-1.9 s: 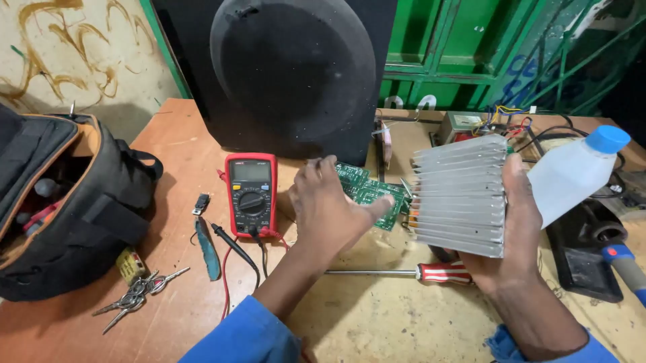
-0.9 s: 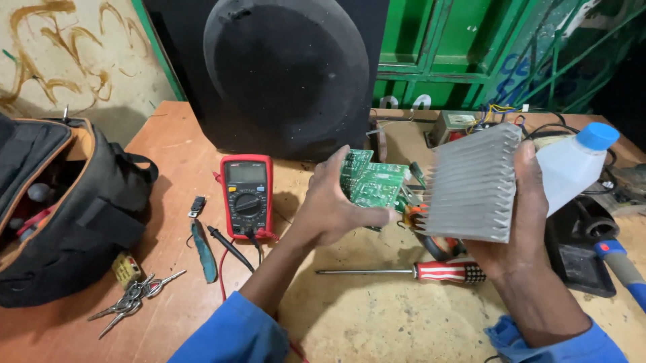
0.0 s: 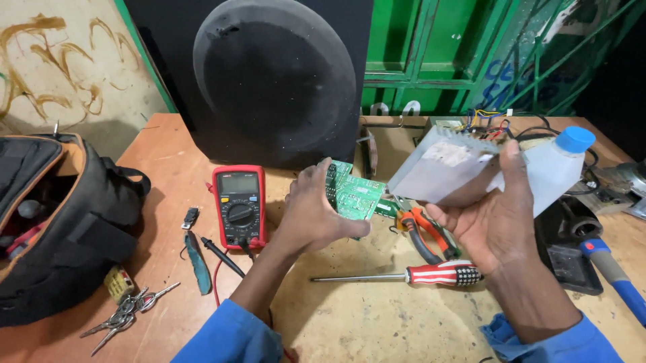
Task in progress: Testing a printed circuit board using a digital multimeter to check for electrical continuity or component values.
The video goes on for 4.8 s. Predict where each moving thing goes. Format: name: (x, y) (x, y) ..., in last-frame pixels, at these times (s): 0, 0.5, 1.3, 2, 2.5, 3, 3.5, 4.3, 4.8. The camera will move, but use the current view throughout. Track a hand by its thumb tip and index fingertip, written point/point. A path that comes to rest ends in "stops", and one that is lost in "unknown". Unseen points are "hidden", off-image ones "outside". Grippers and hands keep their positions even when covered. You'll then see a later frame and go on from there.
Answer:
green printed circuit board: (353, 193) (358, 212) (282, 231) (282, 231) (282, 231) (309, 215) (352, 172) (257, 197) outside
finned aluminium heat sink: (444, 166) (430, 190) (304, 176) (133, 134) (163, 149) (163, 152) (163, 165) stops
screwdriver with stars-and-stripes handle: (420, 274) (420, 274) (420, 274) (420, 274) (420, 274) (420, 274) (420, 274) (414, 273) (391, 257)
left hand: (366, 227)/(327, 159) (377, 246)/(350, 178) (274, 181)/(276, 194) (139, 147)/(134, 162) (165, 164)/(157, 170) (176, 164)/(135, 149) (224, 168)/(209, 143) (308, 215)/(315, 183) (288, 242)/(284, 178)
right hand: (513, 146)/(455, 149) (467, 165)/(440, 180) (409, 202)/(391, 198) (324, 275)/(324, 273) (336, 247)/(335, 229) (347, 238)/(368, 189) (426, 201)/(402, 172) (419, 282)/(417, 269) (403, 251)/(403, 247)

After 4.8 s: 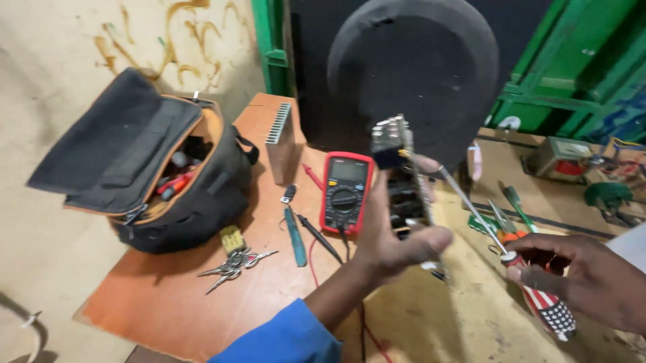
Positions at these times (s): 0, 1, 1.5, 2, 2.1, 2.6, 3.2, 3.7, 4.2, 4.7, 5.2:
green printed circuit board: (406, 192) hidden (413, 193) (500, 228) (502, 230) (532, 210) (504, 207) (522, 198) (559, 183) (553, 185) (541, 188)
screwdriver with stars-and-stripes handle: (520, 272) (300, 221) (299, 241) stops
left hand: (443, 233)/(431, 170) (321, 172)/(469, 139) (379, 224)/(447, 200) (476, 295)/(486, 182) (481, 292)/(465, 174) (451, 209)/(434, 173) (437, 188)/(446, 197) (414, 176)/(407, 213) (476, 246)/(460, 189) (468, 241)/(450, 192) (460, 238)/(452, 199)
right hand: (508, 270)/(505, 266) (418, 240)/(398, 237) (394, 231)/(369, 236) (508, 212)/(481, 228) (548, 201)/(493, 211) (528, 230)/(497, 218) (521, 230)/(493, 214) (540, 218)/(507, 202) (573, 210)/(535, 196) (574, 211)/(539, 193) (566, 214)/(533, 194)

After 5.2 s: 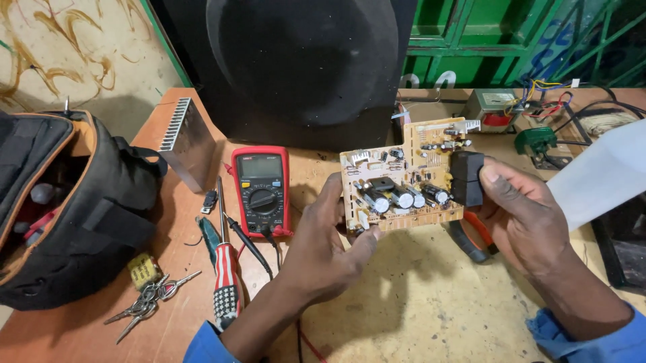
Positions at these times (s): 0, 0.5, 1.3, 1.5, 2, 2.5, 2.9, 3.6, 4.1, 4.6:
green printed circuit board: (409, 179) (410, 182) (402, 181) (403, 182) (404, 183) (397, 219) (387, 231) (389, 233) (393, 235) (390, 239)
orange-handled pliers: (470, 227) (470, 227) (470, 227) (470, 227) (470, 227) (470, 227) (470, 227) (470, 227) (465, 202) (476, 200)
left hand: (380, 226)/(370, 182) (376, 234)/(365, 190) (358, 218)/(356, 210) (358, 219)/(350, 216) (359, 211)/(365, 198) (347, 242)/(362, 186) (313, 251)/(358, 190) (332, 239)/(356, 198) (342, 220)/(354, 191) (384, 272)/(373, 193)
right hand: (490, 174)/(460, 156) (483, 168)/(457, 164) (468, 181)/(445, 173) (467, 182)/(444, 176) (465, 185)/(445, 177) (438, 232)/(423, 213) (433, 232)/(411, 213) (437, 227)/(432, 174) (459, 214)/(458, 189) (471, 207)/(479, 190)

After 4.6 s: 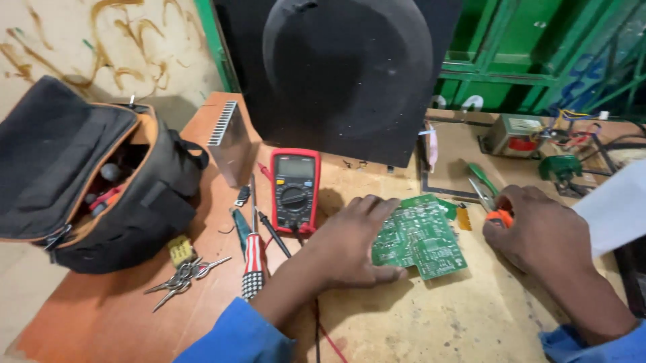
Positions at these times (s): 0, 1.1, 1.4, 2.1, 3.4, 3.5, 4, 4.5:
green printed circuit board: (417, 238) (352, 254) stops
screwdriver with stars-and-stripes handle: (253, 244) (258, 244) (243, 243) (223, 220) hidden hidden hidden (234, 227)
red digital multimeter: (295, 191) (295, 191) (295, 191) (295, 191) (308, 180) (315, 172) (328, 182) (326, 181)
black multimeter probe: (274, 232) (274, 232) (274, 232) (291, 234) (326, 160) (335, 151) (348, 161) (358, 156)
red multimeter probe: (265, 171) (265, 171) (265, 171) (265, 171) (280, 187) (279, 183) (273, 155) (291, 185)
green and white toothbrush: (485, 183) (502, 206) stops
flat teal strip tool: (241, 230) (239, 223) (238, 221) (246, 232) (254, 243) stops
left hand: (405, 274)/(400, 201) (274, 257)/(243, 238) (253, 257)/(232, 241) (236, 224)/(219, 230) (279, 185)/(283, 180) (273, 182)/(281, 170) (269, 164)/(275, 149) (309, 177)/(298, 155)
right hand: (492, 225)/(502, 210) (402, 252)/(405, 246) (308, 277)/(310, 266) (297, 254)/(299, 242) (306, 176)/(311, 166) (316, 168)/(321, 159) (336, 172)/(342, 165) (349, 169)/(349, 168)

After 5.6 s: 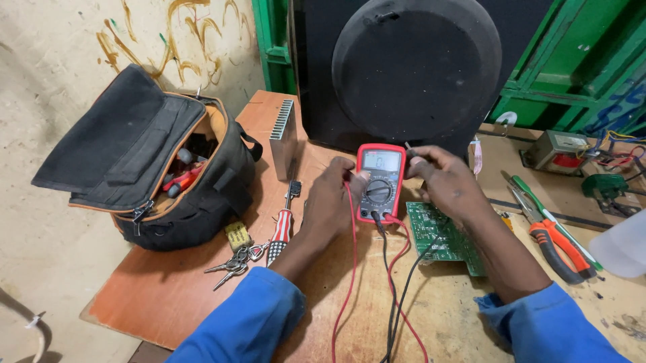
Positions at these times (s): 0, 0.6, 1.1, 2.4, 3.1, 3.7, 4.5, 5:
green printed circuit board: (442, 237) (442, 237) (442, 237) (501, 268) stops
black multimeter probe: (416, 156) (501, 240) (529, 260) (555, 218) (560, 259) (535, 258) (528, 258) (508, 261)
red multimeter probe: (347, 184) (451, 269) (511, 261) (471, 228) (438, 219) (463, 246) (447, 225) (449, 227)
left hand: (366, 175)/(358, 171) (486, 246)/(501, 232) (517, 262)/(520, 248) (477, 234)/(480, 215) (450, 215)/(449, 213) (476, 259)/(482, 242) (461, 226)/(455, 229) (461, 226)/(454, 236)
right hand: (415, 161)/(408, 156) (481, 201)/(485, 248) (506, 227)/(503, 259) (542, 224)/(532, 194) (517, 253)/(513, 239) (520, 258)/(507, 242) (509, 263)/(502, 245) (502, 268)/(483, 246)

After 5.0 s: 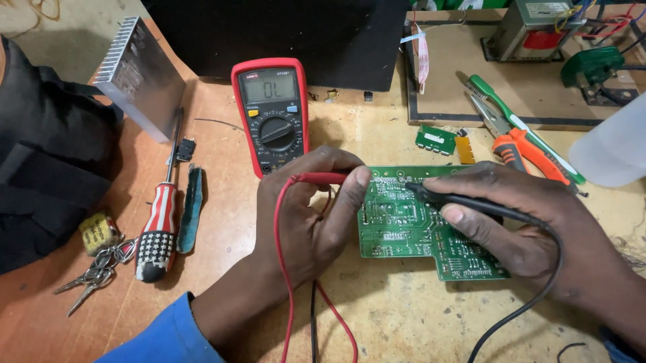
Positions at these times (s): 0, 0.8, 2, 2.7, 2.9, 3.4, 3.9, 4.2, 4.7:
green printed circuit board: (422, 222) (422, 222) (428, 228) (434, 237) (435, 237) stops
black multimeter probe: (456, 201) (452, 207) (509, 171) (499, 176) (499, 171) (503, 172) (526, 198) (476, 254) (474, 254)
red multimeter probe: (328, 178) (329, 178) (361, 206) (366, 226) (364, 228) (366, 242) (363, 245) (366, 245) (368, 245)
left hand: (366, 168)/(365, 183) (371, 169)/(370, 181) (401, 203)/(394, 189) (406, 217)/(401, 203) (405, 220)/(399, 204) (406, 225)/(403, 216) (392, 221)/(395, 212) (385, 218)/(396, 207) (385, 227)/(397, 204)
right hand: (447, 214)/(423, 184) (443, 215)/(413, 183) (455, 210)/(460, 177) (447, 221)/(450, 180) (449, 221)/(454, 182) (454, 225)/(459, 181) (525, 227)/(520, 167) (448, 256)/(457, 219) (450, 244)/(463, 219)

